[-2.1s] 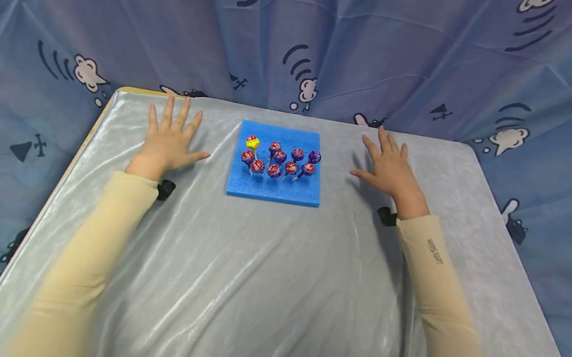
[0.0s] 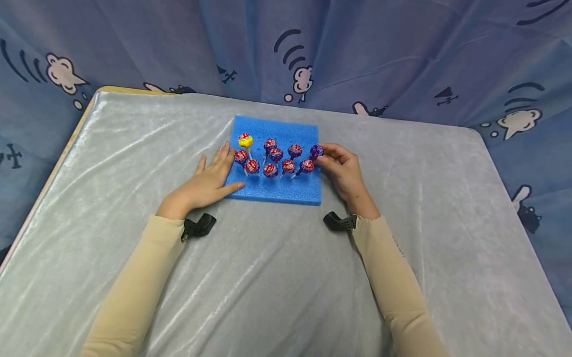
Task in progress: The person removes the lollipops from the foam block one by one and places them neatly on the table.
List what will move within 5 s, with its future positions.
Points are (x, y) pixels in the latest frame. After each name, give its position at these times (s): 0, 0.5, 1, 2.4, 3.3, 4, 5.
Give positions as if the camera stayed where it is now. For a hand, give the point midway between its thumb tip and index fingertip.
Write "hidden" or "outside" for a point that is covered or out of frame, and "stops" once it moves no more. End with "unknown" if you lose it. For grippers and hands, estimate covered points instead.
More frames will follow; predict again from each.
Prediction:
dark purple lollipop: (316, 153) (330, 146) (334, 152) (326, 156) hidden (325, 155) (325, 155)
right hand: (328, 151) (342, 144) (348, 148) (342, 156) (327, 160) (316, 169) (317, 165)

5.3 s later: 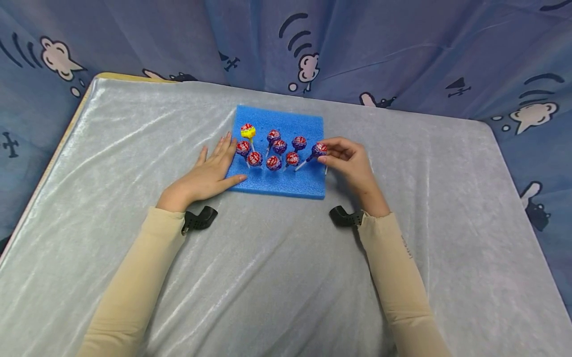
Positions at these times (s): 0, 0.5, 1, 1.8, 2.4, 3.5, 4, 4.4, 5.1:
purple lollipop with red top: (318, 151) (332, 146) (342, 145) (346, 149) stops
right hand: (329, 153) (343, 146) (354, 144) (356, 145) (356, 148) (359, 145) (352, 137) (329, 147) (306, 160)

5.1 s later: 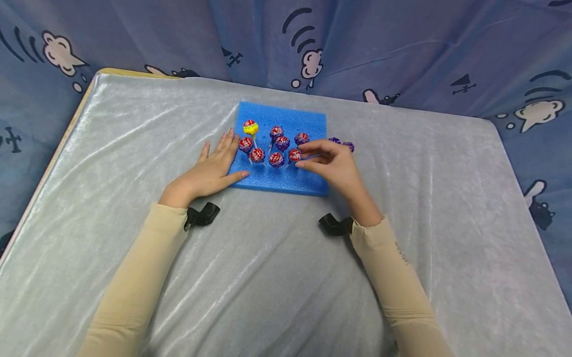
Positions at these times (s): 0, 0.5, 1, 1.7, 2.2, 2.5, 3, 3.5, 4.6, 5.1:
purple lollipop with red top: (295, 156) (294, 156) (297, 153) (310, 149) (323, 147) (332, 146) (350, 146) (360, 152) stops
right hand: (308, 156) (305, 157) (308, 155) (321, 150) (335, 148) (344, 147) (361, 146) (372, 151) (372, 150) (373, 142)

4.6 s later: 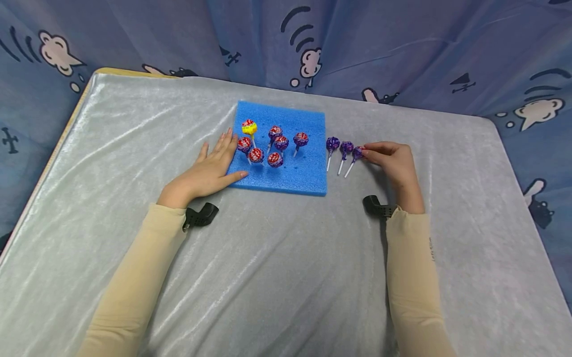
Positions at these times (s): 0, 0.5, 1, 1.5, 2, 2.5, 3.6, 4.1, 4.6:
purple lollipop with red top: (300, 140) (300, 140) (300, 140) (300, 140) (300, 140) (301, 140) (342, 137) (365, 144) (376, 155)
right hand: (372, 149) (372, 141) (345, 141) (323, 143) (311, 148) (306, 153) (337, 149) (364, 158) (377, 167)

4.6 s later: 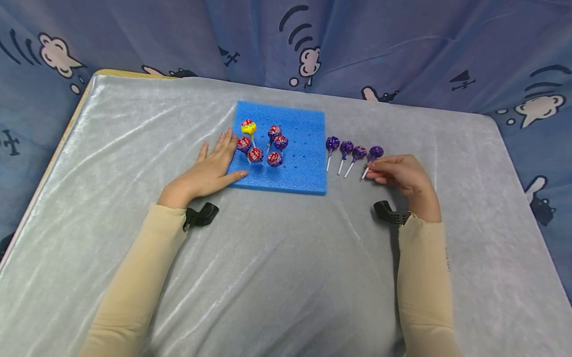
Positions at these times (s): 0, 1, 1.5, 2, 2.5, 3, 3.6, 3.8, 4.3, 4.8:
purple lollipop with red top: (281, 142) (281, 142) (281, 142) (281, 142) (281, 142) (281, 142) (281, 142) (281, 142) (282, 140) (290, 136)
right hand: (377, 165) (375, 171) (377, 172) (371, 168) (353, 156) (322, 145) (296, 142) (294, 142) (293, 142) (302, 136)

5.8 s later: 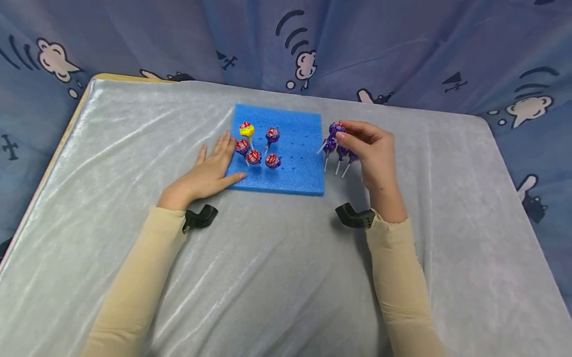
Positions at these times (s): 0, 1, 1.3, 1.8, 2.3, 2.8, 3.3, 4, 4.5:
purple lollipop with red top: (336, 130) (367, 146) (378, 149) (383, 158) stops
right hand: (346, 130) (379, 143) (390, 146) (396, 155) (395, 157) (395, 156) (396, 144) (353, 137) (314, 151)

